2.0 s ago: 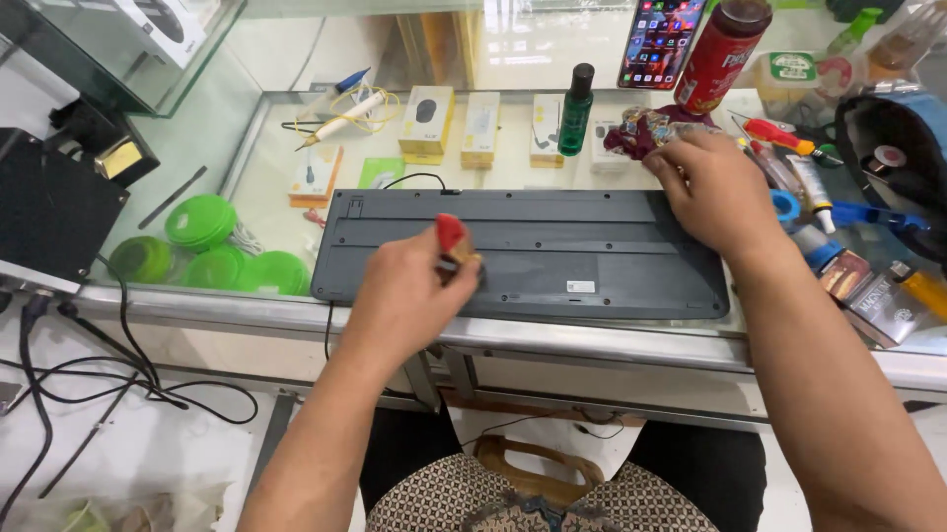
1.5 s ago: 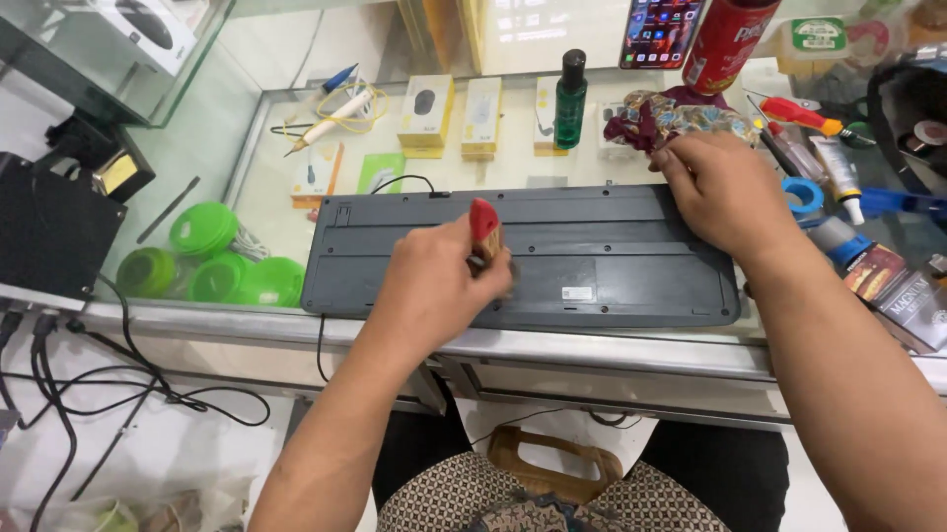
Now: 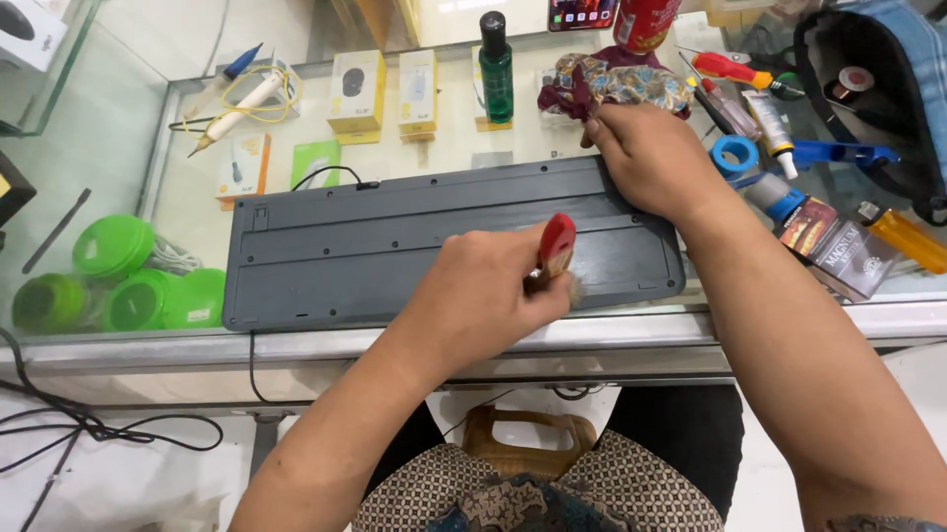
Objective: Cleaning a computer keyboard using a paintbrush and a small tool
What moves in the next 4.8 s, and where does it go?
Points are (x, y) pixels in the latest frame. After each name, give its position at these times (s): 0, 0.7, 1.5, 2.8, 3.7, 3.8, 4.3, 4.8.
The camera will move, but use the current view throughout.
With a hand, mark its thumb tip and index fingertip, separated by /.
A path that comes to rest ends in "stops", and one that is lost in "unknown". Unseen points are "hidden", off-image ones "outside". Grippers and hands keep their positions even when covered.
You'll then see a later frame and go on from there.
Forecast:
paintbrush with red-tipped wooden handle: (558, 260) (658, 278) (488, 267) (695, 205) (590, 149) (499, 143) (656, 155) (295, 154)
left hand: (567, 272)/(542, 272) (668, 293)/(670, 277) (464, 282)/(473, 264) (702, 244)/(677, 238) (607, 171)/(588, 167) (497, 159)/(491, 163) (662, 176)/(666, 131) (278, 201)/(290, 134)
right hand: (588, 124)/(598, 142) (596, 122)/(589, 143) (607, 112)/(597, 136) (628, 97)/(626, 124) (626, 96)/(615, 117) (623, 97)/(612, 118) (628, 95)/(630, 123) (625, 99)/(621, 131)

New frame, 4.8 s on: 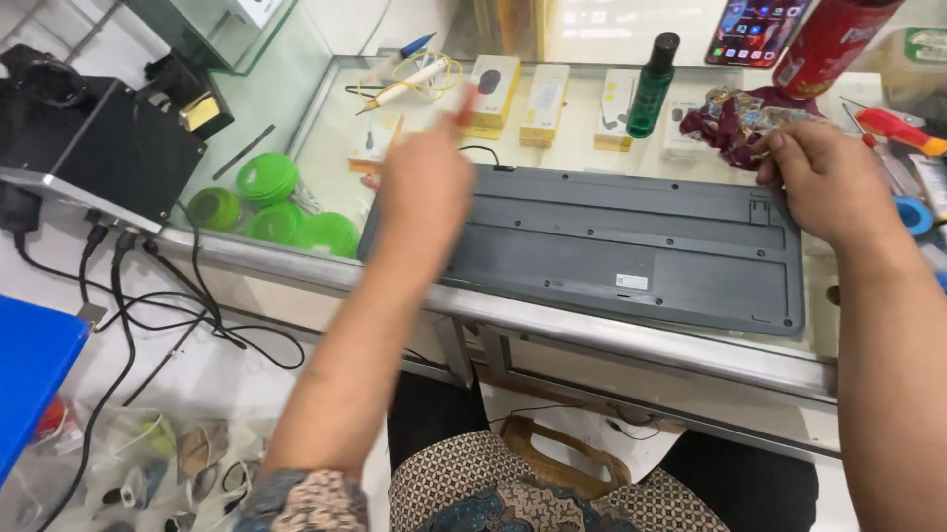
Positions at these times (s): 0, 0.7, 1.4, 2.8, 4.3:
paintbrush with red-tipped wooden handle: (460, 126) (364, 202) (319, 196) (388, 176) (383, 127)
left hand: (437, 162)/(459, 108) (374, 206)/(364, 181) (332, 215)/(330, 221) (407, 179)/(409, 184) (396, 149)/(383, 164)
right hand: (779, 136)/(765, 167) (721, 169)/(738, 172) (718, 167)/(739, 172) (718, 169)/(732, 180) (710, 170)/(726, 181)

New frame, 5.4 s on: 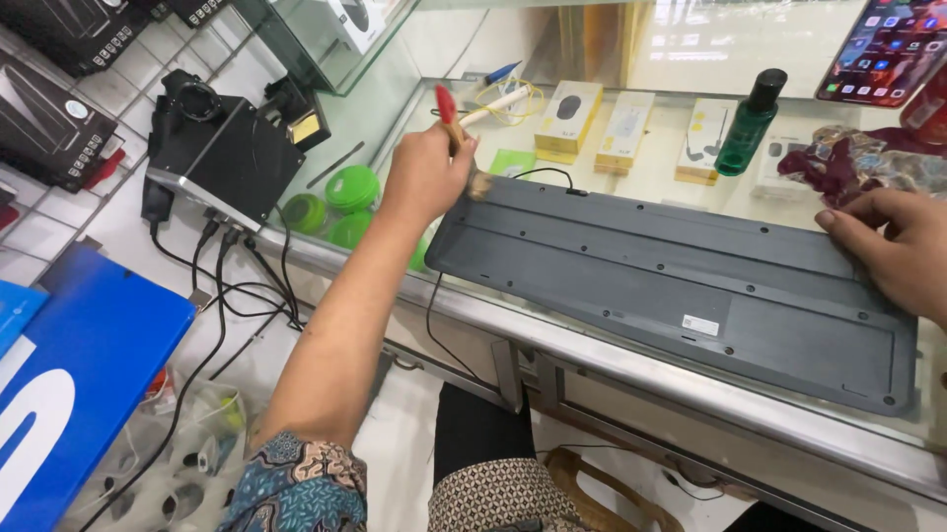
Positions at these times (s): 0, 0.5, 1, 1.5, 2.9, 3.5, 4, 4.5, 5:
paintbrush with red-tipped wooden handle: (459, 140) (531, 128) (624, 151) (562, 225) (869, 279) outside outside (680, 178) (757, 200)
left hand: (472, 141)/(457, 149) (532, 136)/(523, 148) (633, 171)/(624, 176) (558, 225)/(545, 229) (896, 296)/(848, 293) outside outside/(906, 252) (686, 210)/(640, 212) (751, 243)/(732, 231)
right hand: (823, 214)/(840, 229) (829, 215)/(845, 224) (830, 212)/(849, 225) (837, 210)/(850, 227) (849, 202)/(850, 215) (871, 194)/(864, 209) (896, 189)/(905, 203) (890, 191)/(895, 214) (880, 190)/(888, 207)

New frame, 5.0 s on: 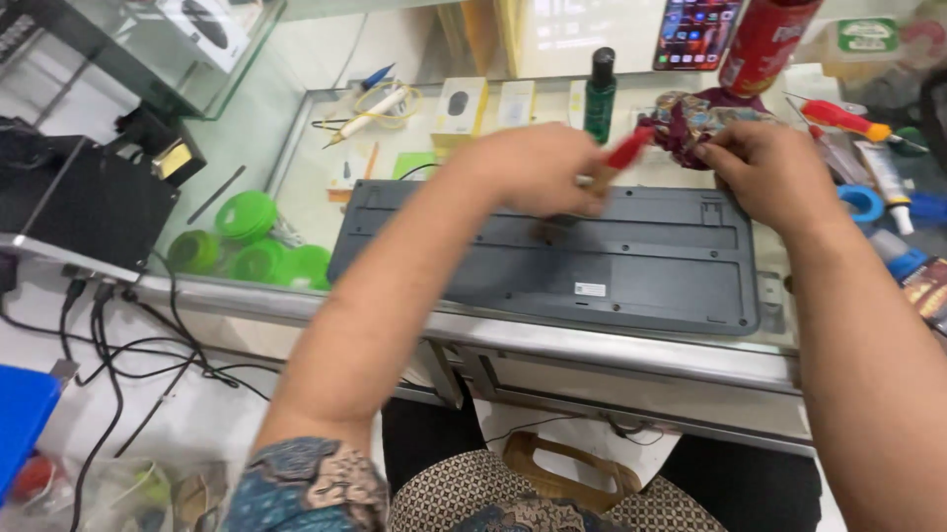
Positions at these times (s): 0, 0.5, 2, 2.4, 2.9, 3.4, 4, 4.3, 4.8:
paintbrush with red-tipped wooden handle: (599, 174) (461, 173) (642, 191) (348, 189) (365, 237) (706, 255) (739, 211) (714, 215) (698, 214)
left hand: (600, 213)/(587, 205) (479, 182)/(469, 201) (657, 208)/(642, 228) (358, 202)/(364, 204) (394, 230)/(399, 224) (702, 242)/(735, 229) (737, 227)/(724, 224) (733, 233)/(712, 228) (718, 216)/(741, 203)
right hand: (701, 149)/(711, 163) (709, 144)/(716, 150) (721, 138)/(721, 127) (724, 143)/(723, 131) (712, 228)/(710, 198) (723, 201)/(713, 195) (727, 200)/(713, 203) stops

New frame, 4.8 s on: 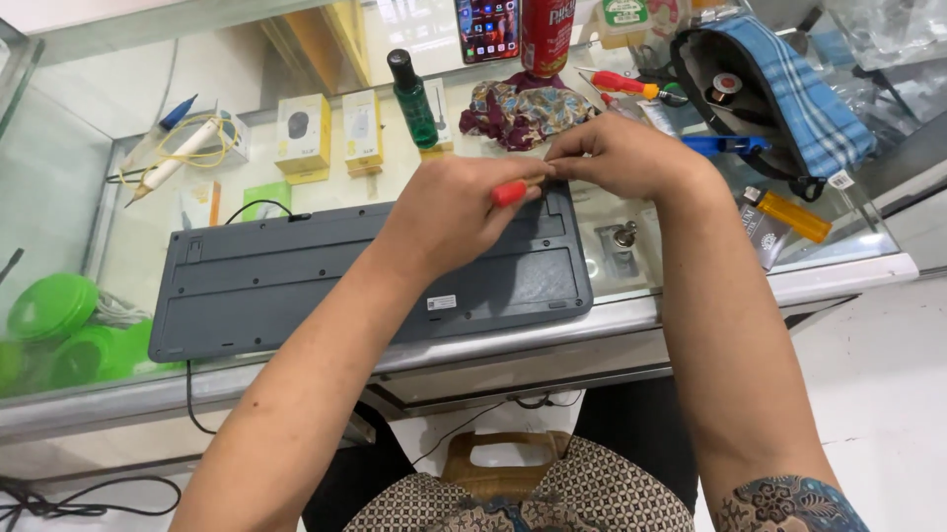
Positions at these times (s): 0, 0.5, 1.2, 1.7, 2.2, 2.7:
paintbrush with red-tipped wooden handle: (516, 192) (556, 191) (542, 218) (133, 244) (289, 274) (354, 461)
left hand: (533, 190)/(549, 173) (570, 204)/(551, 203) (563, 218)/(542, 240) (141, 273)/(143, 282) (313, 268)/(326, 258) (371, 452)/(382, 372)
right hand: (551, 171)/(541, 177) (548, 173)/(540, 175) (554, 174)/(542, 173) (547, 171)/(546, 176) (542, 206)/(537, 204) (403, 476)/(404, 392)

